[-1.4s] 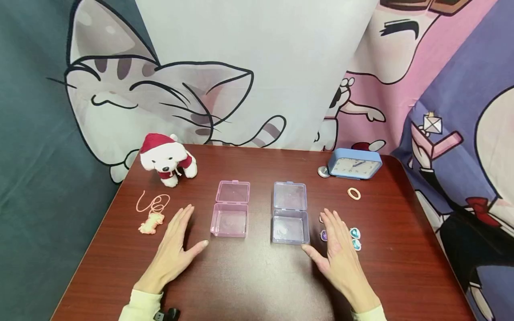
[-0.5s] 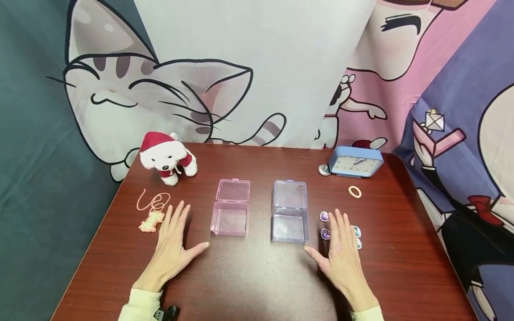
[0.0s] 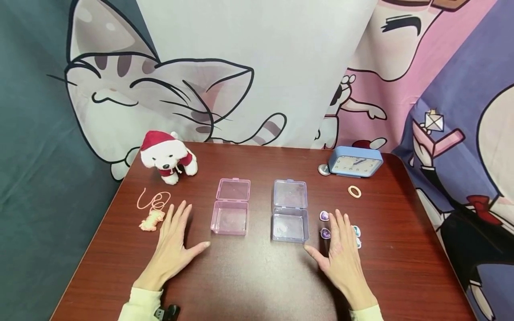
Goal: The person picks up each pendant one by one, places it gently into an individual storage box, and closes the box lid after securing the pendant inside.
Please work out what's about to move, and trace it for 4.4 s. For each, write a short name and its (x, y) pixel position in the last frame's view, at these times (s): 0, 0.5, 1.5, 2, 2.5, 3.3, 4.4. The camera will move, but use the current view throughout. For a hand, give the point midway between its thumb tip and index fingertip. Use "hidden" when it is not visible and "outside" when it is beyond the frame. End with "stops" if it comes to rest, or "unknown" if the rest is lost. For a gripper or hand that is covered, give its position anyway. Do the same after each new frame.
purple heart pendant: (325, 233) (325, 233) (324, 234) (323, 231) (316, 219) (270, 210) (226, 211)
left hand: (198, 225) (208, 223) (221, 218) stops
right hand: (318, 230) (320, 233) (326, 235) (324, 231) (317, 219) (270, 210) (224, 211)

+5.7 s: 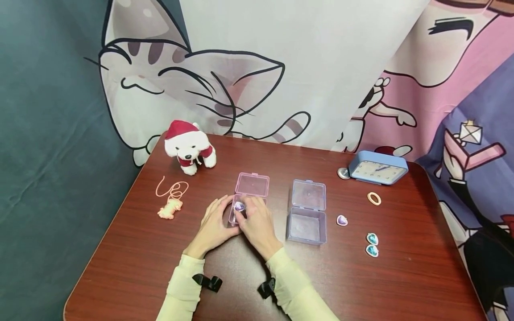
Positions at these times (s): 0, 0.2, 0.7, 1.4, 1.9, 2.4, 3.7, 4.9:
right hand: (236, 206) (236, 206) (237, 209) (236, 206) (293, 204) (341, 213) (345, 220) (347, 222)

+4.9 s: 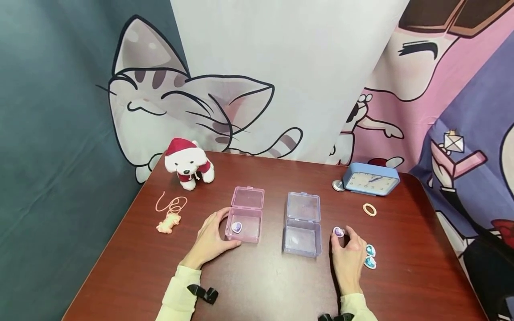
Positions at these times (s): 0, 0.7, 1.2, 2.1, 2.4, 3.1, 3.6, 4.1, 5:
purple heart pendant: (338, 232) (340, 230) (315, 216) (255, 216) (251, 219) (248, 222) (246, 222) (248, 224) (253, 228)
right hand: (341, 232) (344, 230) (317, 217) (255, 215) (250, 218) (246, 222) (244, 222) (245, 221) (331, 239)

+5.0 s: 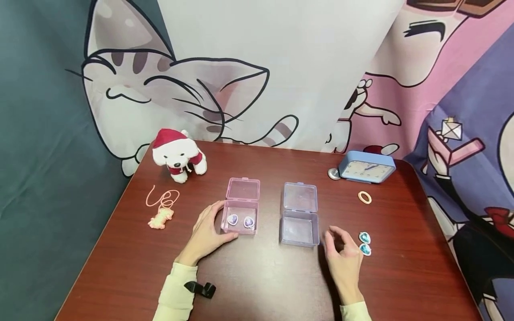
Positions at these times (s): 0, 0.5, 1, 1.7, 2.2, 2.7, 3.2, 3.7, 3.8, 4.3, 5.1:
teal heart pendant: (365, 250) (365, 250) (365, 250) (365, 250) (363, 248) (360, 247) (355, 244) (348, 240) (346, 239) (329, 229) (292, 222)
left hand: (231, 218) (245, 214) (294, 227) (287, 226) stops
right hand: (328, 231) (329, 237) (348, 242) (365, 250) (366, 249) (361, 247) (356, 245) (349, 241) (347, 240) (329, 230) (293, 224)

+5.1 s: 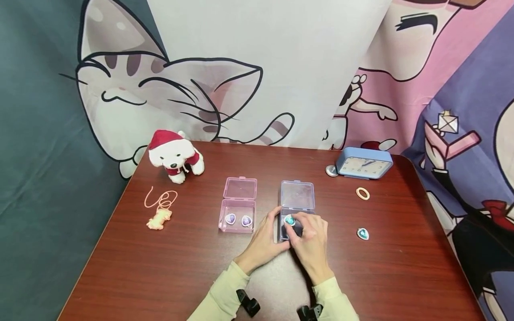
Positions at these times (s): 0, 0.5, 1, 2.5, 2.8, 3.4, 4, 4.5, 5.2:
teal heart pendant: (363, 234) (363, 234) (363, 234) (363, 234) (363, 234) (361, 233) (351, 229) (342, 225) (324, 219)
right hand: (290, 222) (286, 224) (286, 225) (365, 235) (363, 236) (362, 236) (352, 233) (342, 228) (325, 222)

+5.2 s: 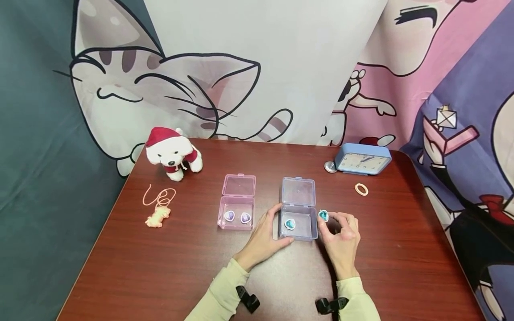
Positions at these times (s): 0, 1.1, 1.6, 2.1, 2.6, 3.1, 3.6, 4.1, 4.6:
teal heart pendant: (323, 216) (305, 219) (303, 221) (303, 221) (306, 223) (303, 227) stops
translucent blue lidded box: (299, 210) (299, 210) (299, 210) (299, 210) (299, 210) (299, 210) (299, 210) (300, 209) (300, 221)
right hand: (324, 218) (306, 222) (304, 223) (304, 224) (304, 224) (306, 217) (313, 193) (318, 193) (311, 214)

